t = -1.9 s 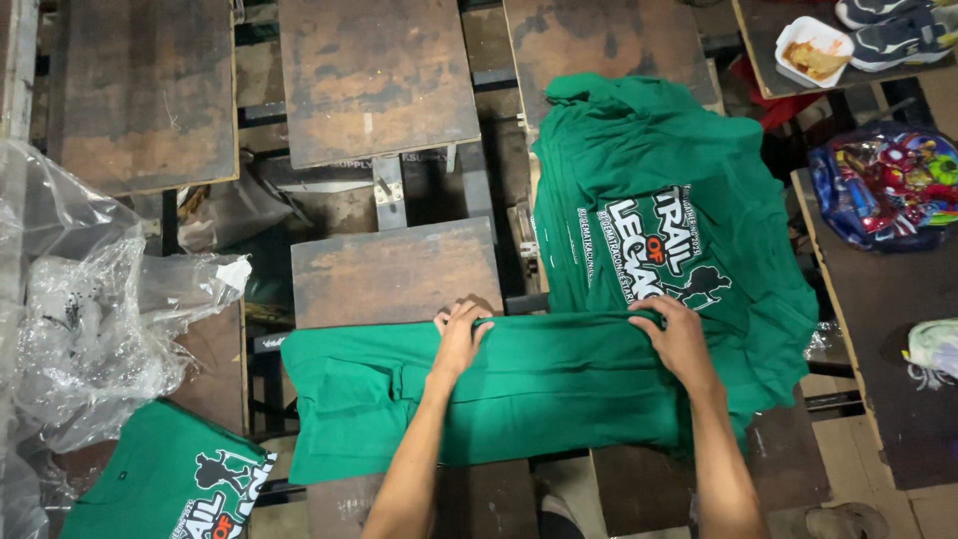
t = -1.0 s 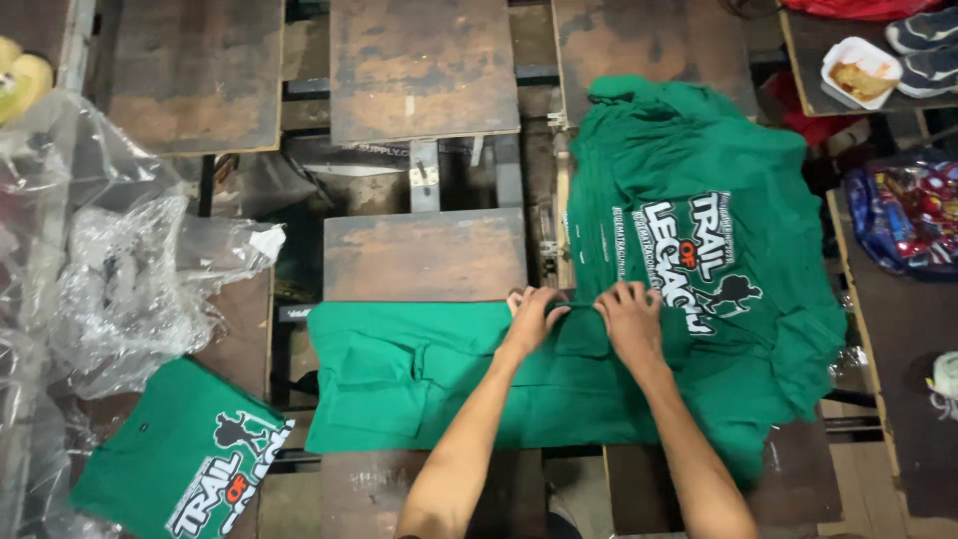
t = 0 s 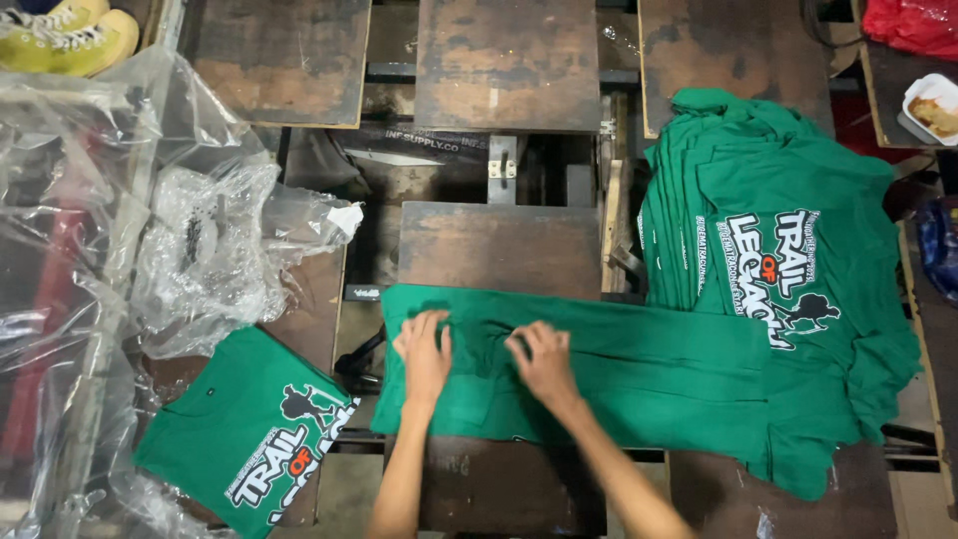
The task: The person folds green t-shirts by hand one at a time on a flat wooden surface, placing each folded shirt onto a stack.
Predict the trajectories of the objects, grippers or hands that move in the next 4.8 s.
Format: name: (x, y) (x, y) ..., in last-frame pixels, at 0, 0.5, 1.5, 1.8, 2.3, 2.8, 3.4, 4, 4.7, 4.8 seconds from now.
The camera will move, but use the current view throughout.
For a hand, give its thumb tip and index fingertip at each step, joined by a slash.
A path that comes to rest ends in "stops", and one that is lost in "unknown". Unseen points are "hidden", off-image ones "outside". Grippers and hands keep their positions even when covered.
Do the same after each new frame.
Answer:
left hand: (447, 330)/(448, 316) (414, 361)/(408, 340) (400, 286)/(398, 280) (398, 288)/(391, 281) (392, 280)/(389, 284) (385, 336)/(388, 329) (409, 432)/(414, 409) (394, 368)/(397, 354) (384, 348)/(368, 328) (392, 358)/(375, 342)
right hand: (507, 341)/(513, 339) (465, 381)/(470, 371) (444, 350)/(437, 346) (433, 338)/(429, 327) (427, 387)/(426, 374) (443, 435)/(447, 398) (484, 418)/(472, 400) (469, 342)/(463, 332) (469, 324)/(467, 310) (463, 346)/(460, 336)

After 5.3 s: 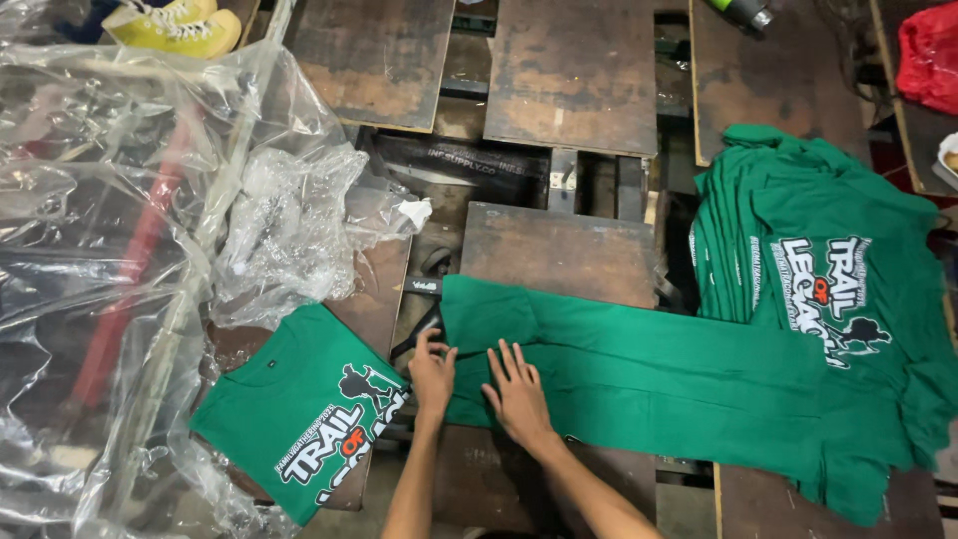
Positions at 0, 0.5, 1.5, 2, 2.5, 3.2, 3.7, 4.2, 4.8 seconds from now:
green printed t-shirt: (626, 377) (623, 378) (622, 378) (626, 379) (631, 381) (633, 384) (640, 378) (665, 388) (675, 392)
left hand: (455, 353)/(440, 332) (457, 351)/(437, 334) (456, 353)/(437, 334) (496, 343)/(486, 311) (494, 341)/(473, 307) (583, 347)/(590, 314) (596, 347)/(601, 315) (752, 447)/(762, 436) (791, 344)/(859, 325)
right hand: (484, 385)/(487, 352) (522, 347)/(526, 330) (535, 341)/(537, 326) (500, 341)/(512, 306) (498, 340)/(522, 303) (601, 336)/(633, 308) (629, 337)/(657, 306) (866, 394)/(858, 382) (800, 467)/(814, 486)

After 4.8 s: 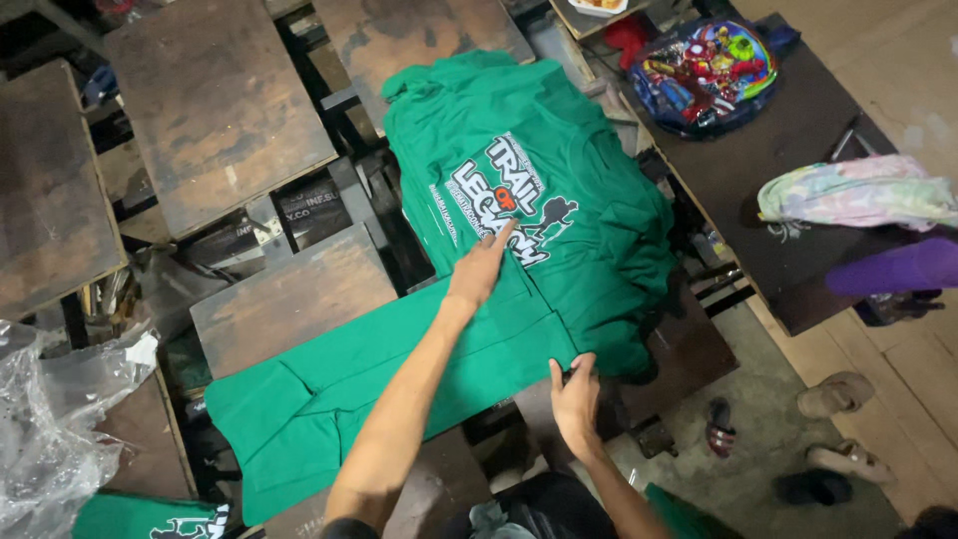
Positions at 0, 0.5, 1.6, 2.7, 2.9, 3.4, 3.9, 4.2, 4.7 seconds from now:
green printed t-shirt: (401, 374) (396, 375) (326, 409) (331, 407) (333, 408) (333, 406) stops
left hand: (481, 267)/(515, 219) (494, 277)/(498, 253) (408, 304)/(415, 291) (391, 332)/(368, 308) (381, 351)/(361, 336) (422, 398)/(403, 404) (411, 407)/(374, 381) (406, 386)/(367, 380) (404, 392)/(369, 377)
right hand: (554, 360)/(574, 368) (545, 367)/(560, 362) (431, 411)/(435, 404) (411, 443)/(418, 433) (407, 446)/(419, 435) (393, 318)/(381, 310) (386, 320)/(379, 308) (377, 316)/(372, 312) (382, 313)/(374, 310)

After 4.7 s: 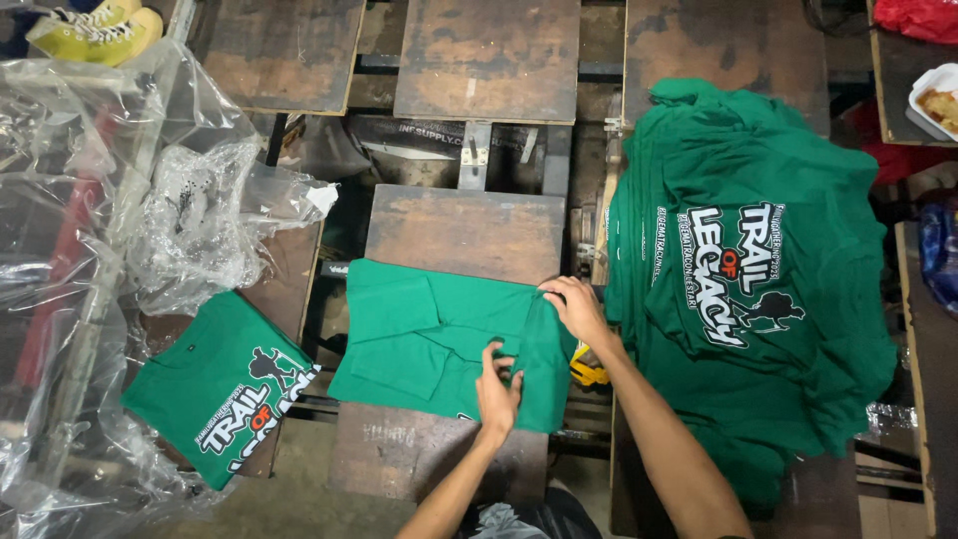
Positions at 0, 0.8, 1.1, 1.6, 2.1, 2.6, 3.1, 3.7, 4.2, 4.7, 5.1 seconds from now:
green printed t-shirt: (455, 343) (458, 343) (459, 343) (453, 353) (461, 353) (463, 351) (466, 353) (470, 353) (474, 355) (472, 348) (464, 344)
left hand: (523, 377)/(502, 345) (551, 333)/(535, 320) (539, 337)/(525, 311) (574, 448)/(572, 439) (590, 453)/(591, 446) (591, 461)/(591, 453) (587, 463)/(583, 458) (593, 473)/(590, 469) (604, 479)/(596, 472) (610, 461)/(599, 458) (589, 443)/(597, 437)
right hand: (543, 295)/(538, 288) (546, 301)/(540, 294) (543, 292)/(541, 268) (584, 317)/(583, 319) (590, 307)/(589, 293) (582, 309)/(589, 308) (592, 305)/(597, 307) (596, 301)/(606, 309) (611, 313)/(615, 317) (613, 302)/(607, 303) (604, 302)/(582, 297)

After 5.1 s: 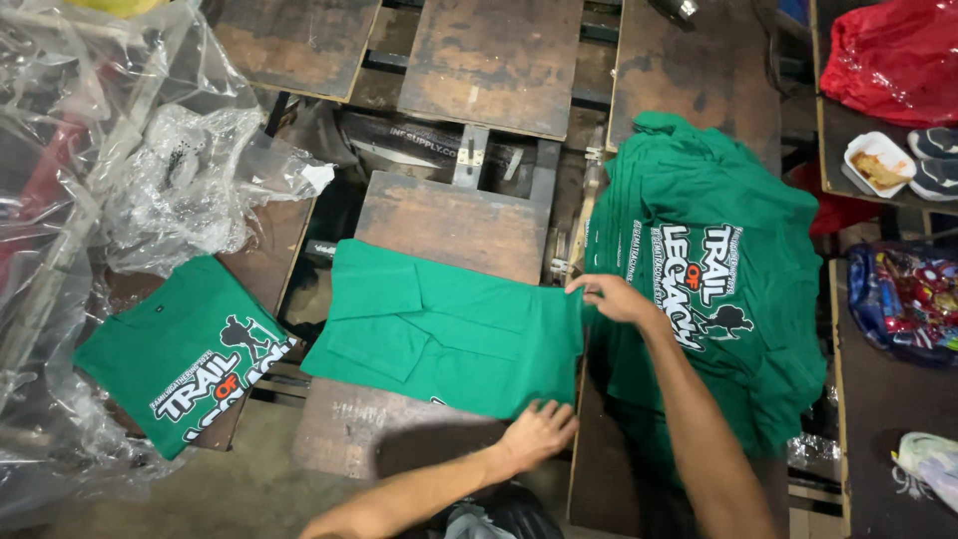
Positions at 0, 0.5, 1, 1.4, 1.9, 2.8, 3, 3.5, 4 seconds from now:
green printed t-shirt: (449, 329) (396, 324) (381, 319) (372, 314) (376, 313) (380, 312) (381, 313) (383, 313) (409, 352)
left hand: (561, 431)/(570, 425) (399, 369)/(394, 354) (320, 360)/(315, 352) (301, 356)/(300, 353) (310, 352)/(304, 357) (328, 356)/(282, 351) (343, 373)/(312, 340) (376, 392)/(386, 345) (371, 408)/(393, 374)
right hand: (585, 300)/(565, 294) (432, 262)/(432, 259) (355, 250)/(359, 240) (337, 249)/(335, 239) (339, 240)/(343, 225) (408, 356)/(440, 361) (407, 362)/(435, 367) (423, 367)/(439, 363) (463, 414)/(478, 413)

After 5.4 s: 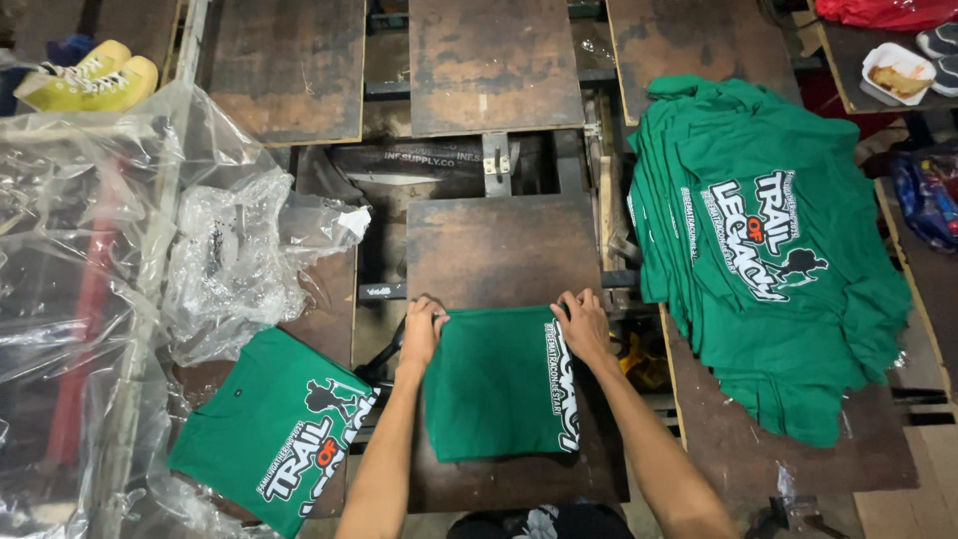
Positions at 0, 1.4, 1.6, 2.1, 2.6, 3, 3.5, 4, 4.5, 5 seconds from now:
green printed t-shirt: (500, 382) (500, 381) (504, 382) (503, 381) (498, 381) (498, 381) (497, 377) (507, 379) (534, 423) (527, 368)
left hand: (451, 315)/(444, 314) (573, 332)/(574, 316) (578, 335)/(579, 317) (579, 380)/(581, 341) (579, 370)/(577, 324) (461, 427)/(441, 410) (455, 422)/(443, 423) (456, 387)/(428, 357) (467, 373)/(463, 361) (464, 306)/(462, 303)
right hand: (551, 306)/(562, 305) (587, 451)/(585, 437) (584, 464)/(590, 431) (540, 455)/(562, 413) (530, 437)/(561, 396) (507, 439)/(514, 406) (456, 473)/(442, 421) (500, 424)/(492, 404) (602, 355)/(595, 346) (570, 298)/(573, 297)

